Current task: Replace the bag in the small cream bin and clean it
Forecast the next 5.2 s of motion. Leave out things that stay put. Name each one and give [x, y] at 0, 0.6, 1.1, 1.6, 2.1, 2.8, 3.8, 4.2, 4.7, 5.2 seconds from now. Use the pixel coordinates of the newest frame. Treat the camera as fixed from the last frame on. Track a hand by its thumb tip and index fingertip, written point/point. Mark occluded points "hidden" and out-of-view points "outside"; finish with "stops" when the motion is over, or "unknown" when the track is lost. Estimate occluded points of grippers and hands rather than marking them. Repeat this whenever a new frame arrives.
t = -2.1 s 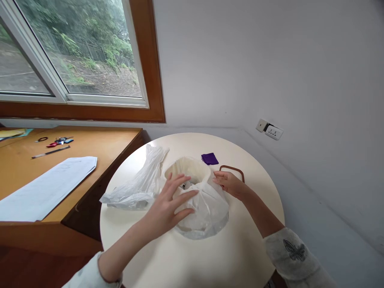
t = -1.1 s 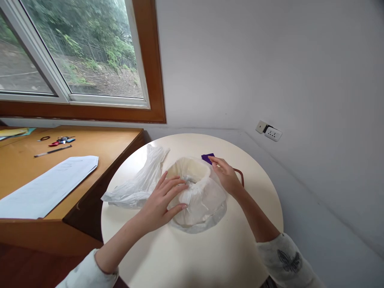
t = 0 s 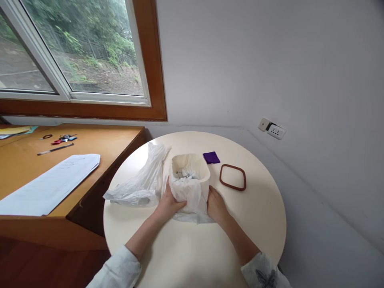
brown bin rim ring: [233, 177] [233, 177] [233, 177] [232, 176] [233, 175] [196, 157] [184, 164] stops
left hand: [186, 200]/[173, 175] [185, 192]/[174, 164] [188, 187]/[175, 171] [182, 189]/[167, 170] [181, 191]/[178, 179] [173, 190]/[165, 174] [175, 192]/[168, 172] [180, 190]/[176, 171] [180, 189]/[178, 172] [178, 186]/[178, 174]
right hand: [204, 198]/[201, 189] [214, 175]/[213, 162] [206, 180]/[204, 168] [230, 187]/[228, 184] [231, 184]/[230, 183] [199, 176]/[196, 173] [189, 179]/[189, 166] [197, 170]/[199, 157] [198, 167]/[199, 157] [200, 164]/[198, 160]

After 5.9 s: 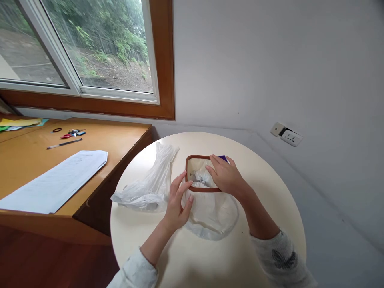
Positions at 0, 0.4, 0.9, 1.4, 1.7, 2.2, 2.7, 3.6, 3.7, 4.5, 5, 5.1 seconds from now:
small cream bin: [203, 186] [203, 186] [203, 186] [203, 186] [203, 186] [203, 186] [203, 186] [203, 186] [203, 187] [267, 174] [273, 173] [266, 172]
white bin liner with paper scraps: [208, 207] [208, 207] [208, 207] [208, 207] [208, 207] [208, 207] [208, 207] [204, 207] [204, 208] [253, 187] [269, 186] [263, 185]
brown bin rim ring: [204, 174] [204, 174] [203, 175] [203, 174] [203, 174] [203, 174] [204, 174] [204, 174] [204, 175] [277, 161] [283, 157] [274, 158]
left hand: [190, 196]/[193, 183] [189, 195]/[191, 183] [191, 198]/[191, 186] [192, 195]/[191, 183] [191, 195]/[191, 183] [191, 195]/[186, 179] [187, 195]/[181, 180] [184, 191]/[182, 192] stops
right hand: [209, 165]/[209, 157] [207, 166]/[209, 157] [207, 170]/[210, 155] [208, 168]/[210, 155] [208, 168]/[209, 155] [207, 168]/[209, 155] [222, 176]/[215, 168] [218, 196]/[216, 189] [219, 197]/[216, 191] [288, 187]/[290, 179] [296, 177]/[297, 171] [287, 175]/[287, 170]

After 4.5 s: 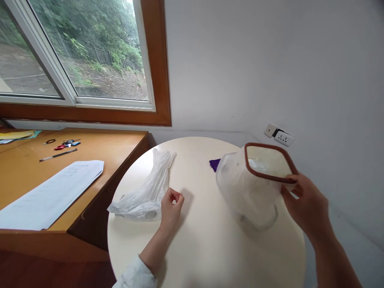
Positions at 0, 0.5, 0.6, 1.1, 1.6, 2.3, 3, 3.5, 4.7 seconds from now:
small cream bin: [262, 176] [269, 174] [262, 174] [247, 151] [241, 151] [242, 152] [242, 152] [240, 152] [191, 151]
white bin liner with paper scraps: [250, 189] [265, 187] [260, 186] [242, 161] [238, 159] [239, 159] [239, 160] [236, 161] [191, 160]
brown bin rim ring: [271, 162] [277, 158] [268, 159] [253, 140] [244, 142] [245, 142] [245, 141] [244, 142] [191, 141]
purple cloth: [215, 165] [215, 165] [215, 165] [215, 165] [215, 165] [215, 165] [213, 172] [211, 177] [181, 182]
left hand: [181, 195]/[178, 200] [183, 197]/[180, 199] [183, 197]/[181, 200] [184, 196]/[181, 200] [183, 197]/[181, 199] [184, 197]/[181, 200] [183, 196]/[181, 200] [199, 197]/[201, 192] [193, 206]/[191, 195]
right hand: [282, 187]/[284, 179] [290, 177]/[290, 171] [281, 175]/[281, 170] [260, 154]/[261, 149] [253, 153]/[253, 149] [261, 157]/[260, 147] [210, 180]/[208, 176] [251, 152]/[247, 142] [201, 157]/[201, 143]

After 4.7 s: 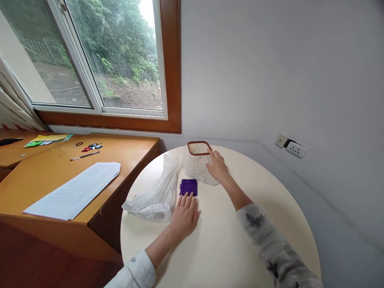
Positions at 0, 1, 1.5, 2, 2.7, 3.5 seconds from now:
left hand: [199, 211]/[197, 200] [201, 240]/[202, 218] [201, 239]/[202, 219] [199, 238]/[202, 219] [211, 207]/[207, 213] [207, 206]/[203, 211]

